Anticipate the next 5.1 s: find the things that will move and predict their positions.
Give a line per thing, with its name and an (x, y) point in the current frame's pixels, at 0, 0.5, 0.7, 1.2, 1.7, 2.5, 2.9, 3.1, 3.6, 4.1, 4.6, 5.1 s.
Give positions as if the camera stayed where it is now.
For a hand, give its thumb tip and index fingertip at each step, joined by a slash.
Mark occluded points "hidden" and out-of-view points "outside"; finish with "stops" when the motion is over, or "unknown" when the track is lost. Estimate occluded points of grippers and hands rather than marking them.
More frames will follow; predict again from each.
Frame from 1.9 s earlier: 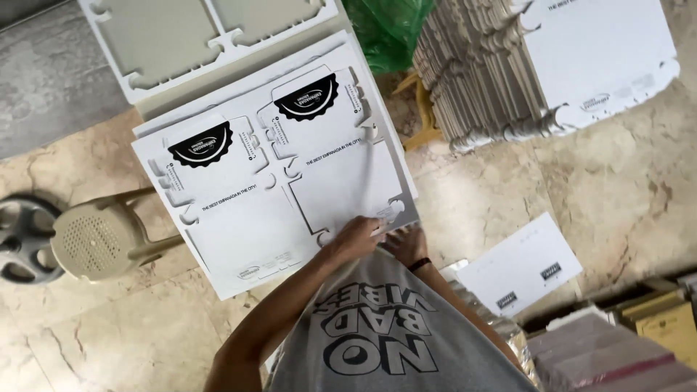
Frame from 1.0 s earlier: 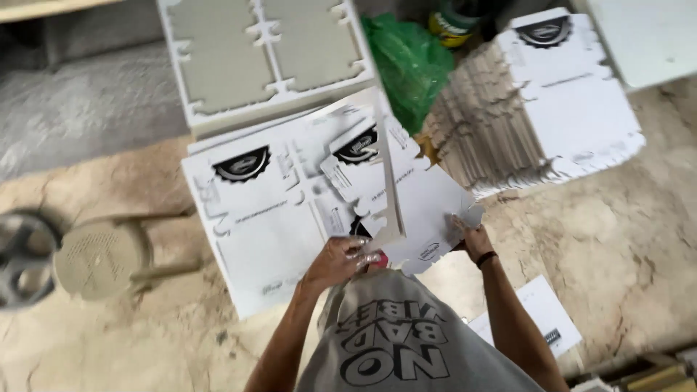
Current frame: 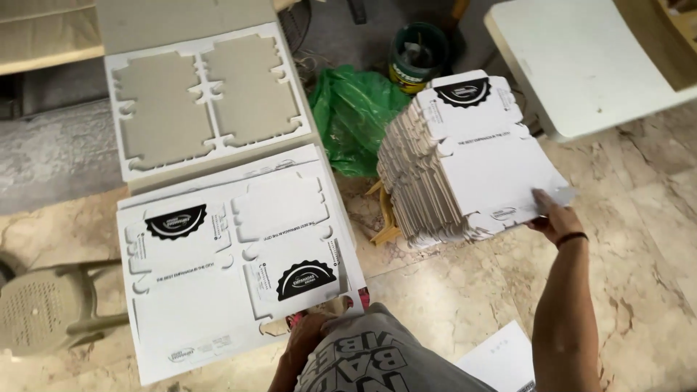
white printed die-cut box blanks: (185, 283) (185, 283) (185, 283) (166, 276) (187, 280) (189, 276) (190, 277) (190, 277) (200, 275) (205, 272) (207, 271) (190, 276)
white cardboard offcut frame: (237, 257) (236, 258) (237, 254) (253, 248) (247, 256) (240, 255) (240, 255) (253, 252) (237, 259) (247, 260) (228, 257) (232, 259)
left hand: (337, 322)/(339, 328) (328, 326)/(330, 318) (322, 325)/(330, 312) (227, 320)/(202, 289) (242, 322)/(223, 283) (236, 328)/(241, 282) (239, 328)/(240, 287) (207, 336)/(219, 300) (174, 355)/(199, 313) (172, 343)/(204, 311) (178, 349)/(203, 308) (105, 342)/(108, 324)
right hand: (532, 190)/(534, 195) (438, 287)/(428, 288) (318, 331)/(318, 324) (283, 338)/(278, 325) (257, 332)/(265, 343) (243, 327)/(255, 345) (249, 334)/(249, 338) (269, 336)/(278, 336) (176, 361)/(186, 376) (169, 377)/(183, 378) (151, 373)/(150, 388) (250, 375)/(267, 373)

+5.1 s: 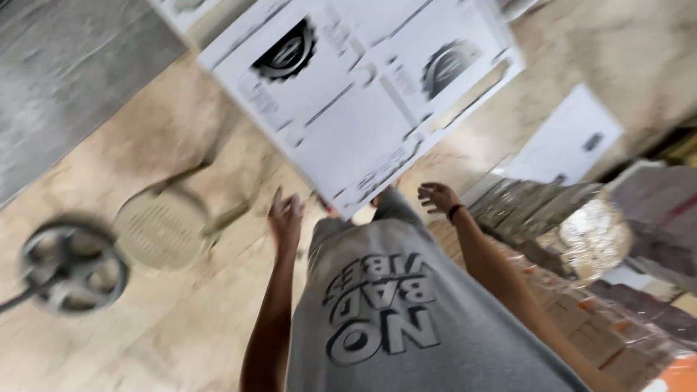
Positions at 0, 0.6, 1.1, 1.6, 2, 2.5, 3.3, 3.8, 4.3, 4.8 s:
white cardboard offcut frame: (379, 68) (375, 63) (381, 60) (376, 64) (394, 22) (386, 56) (381, 51) outside outside outside
left hand: (298, 195)/(281, 186) (328, 193)/(301, 202) (304, 161)/(276, 138) (281, 149)/(273, 138) (264, 149)/(254, 109) (285, 144)/(272, 123) (290, 139)/(279, 121) outside outside outside
right hand: (417, 187)/(423, 184) (503, 48)/(512, 42) (475, 19)/outside outside outside outside outside outside outside outside

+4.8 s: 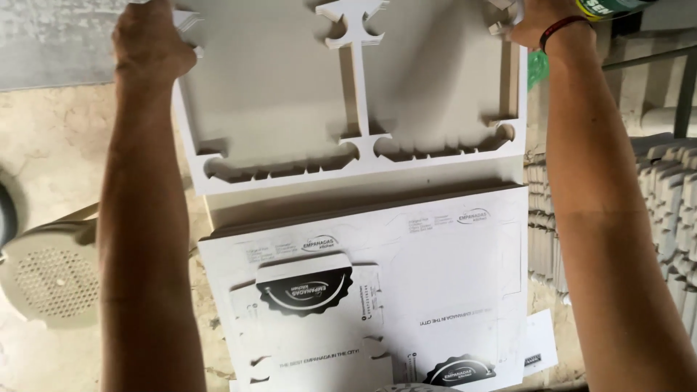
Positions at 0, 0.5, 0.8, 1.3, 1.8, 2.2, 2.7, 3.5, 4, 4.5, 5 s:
white printed die-cut box blanks: (316, 346) (316, 346) (310, 357) outside (455, 386) outside outside outside stops
white cardboard offcut frame: (355, 22) (396, 110) stops
white printed two-box cardboard sheets: (392, 316) (392, 316) (392, 316) (392, 316) (392, 316) (392, 316) (392, 316) (382, 310) (362, 269) (373, 283) (378, 278)
left hand: (189, 57)/(168, 23) (299, 286)/(286, 243) (299, 308)/(292, 256) outside/(210, 363) (352, 378)/(331, 362) outside outside (467, 316)/(463, 285) (259, 374)/(243, 361) outside/(243, 377) outside/(226, 379)
right hand: (510, 34)/(521, 17) (522, 336)/(493, 337) (385, 391)/(379, 369) outside outside outside outside (655, 384)/(661, 384) (489, 332)/(497, 325) (509, 348)/(510, 335) (517, 373)/(505, 365)

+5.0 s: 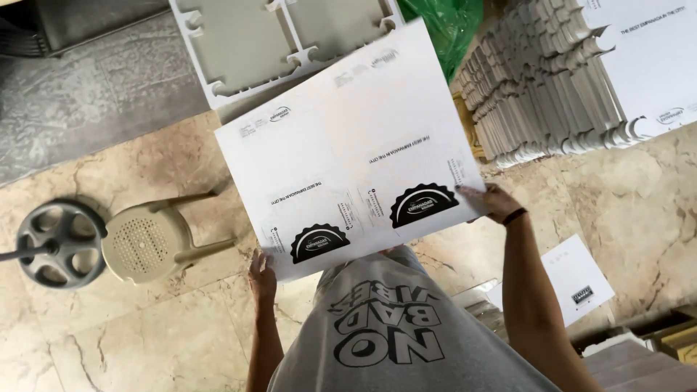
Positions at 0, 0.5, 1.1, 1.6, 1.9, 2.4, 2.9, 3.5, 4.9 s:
white printed two-box cardboard sheets: (348, 158) (366, 193) (398, 177) (421, 150) (404, 142) (405, 122) (361, 174) (352, 183) (349, 185)
left hand: (272, 256)/(258, 250) (276, 293)/(261, 281) (441, 222)/(444, 177) (437, 172)/(422, 145) (422, 171)/(413, 128) (427, 169)/(423, 126) (398, 226)/(400, 172) (383, 228)/(397, 181) (360, 228)/(344, 177)
right hand: (461, 186)/(458, 193) (461, 217)/(458, 219) (464, 226)/(462, 243) (462, 175)/(458, 195) (454, 162)/(452, 180) (469, 151)/(460, 173) (418, 253)/(405, 255) (407, 251)/(403, 256) (373, 244)/(372, 237)

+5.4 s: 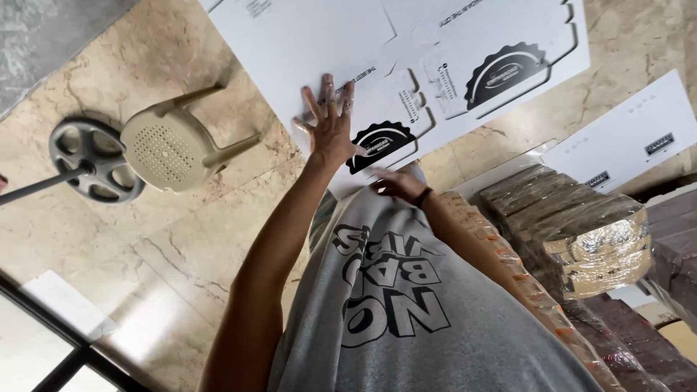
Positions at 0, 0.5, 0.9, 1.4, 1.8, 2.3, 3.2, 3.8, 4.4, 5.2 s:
white printed two-box cardboard sheets: (397, 38) (400, 34) (404, 34) (409, 20) (406, 22) (370, 26) (379, 35) (402, 22) (399, 18) (403, 26)
left hand: (370, 152)/(350, 81) (350, 143)/(347, 83) (306, 155)/(307, 152) (335, 142)/(333, 140) (295, 129)/(317, 143) (260, 120)/(291, 137) (310, 173)/(288, 163) (389, 58)/(343, 14) (385, 54)/(348, 15) (411, 36)/(421, 66)
right hand: (376, 170)/(371, 170) (366, 175)/(356, 173) (362, 176)/(359, 184) (333, 144)/(353, 149) (303, 125)/(328, 135) (300, 124)/(324, 127) (414, 90)/(428, 102) (417, 63)/(418, 85) (426, 51)/(421, 80) (429, 33)/(452, 58)

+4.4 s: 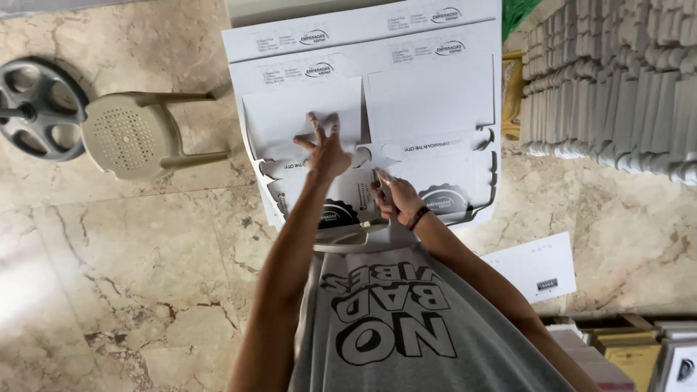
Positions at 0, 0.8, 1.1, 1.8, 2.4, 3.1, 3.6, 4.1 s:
white printed two-box cardboard sheets: (370, 136) (371, 142) (370, 143) (371, 130) (367, 138) (372, 137) (377, 138) (370, 157)
left hand: (352, 154)/(335, 115) (374, 152)/(377, 173) (373, 167)/(388, 173) (376, 148)/(387, 168) (376, 154)/(390, 163) (376, 237)/(374, 223) (358, 101)/(354, 64) (394, 87)/(388, 64)
right hand: (380, 168)/(371, 185) (387, 157)/(397, 181) (387, 159)/(398, 179) (399, 162)/(399, 175) (388, 161)/(401, 175) (383, 143)/(401, 174) (415, 220)/(408, 230) (385, 234)/(380, 228)

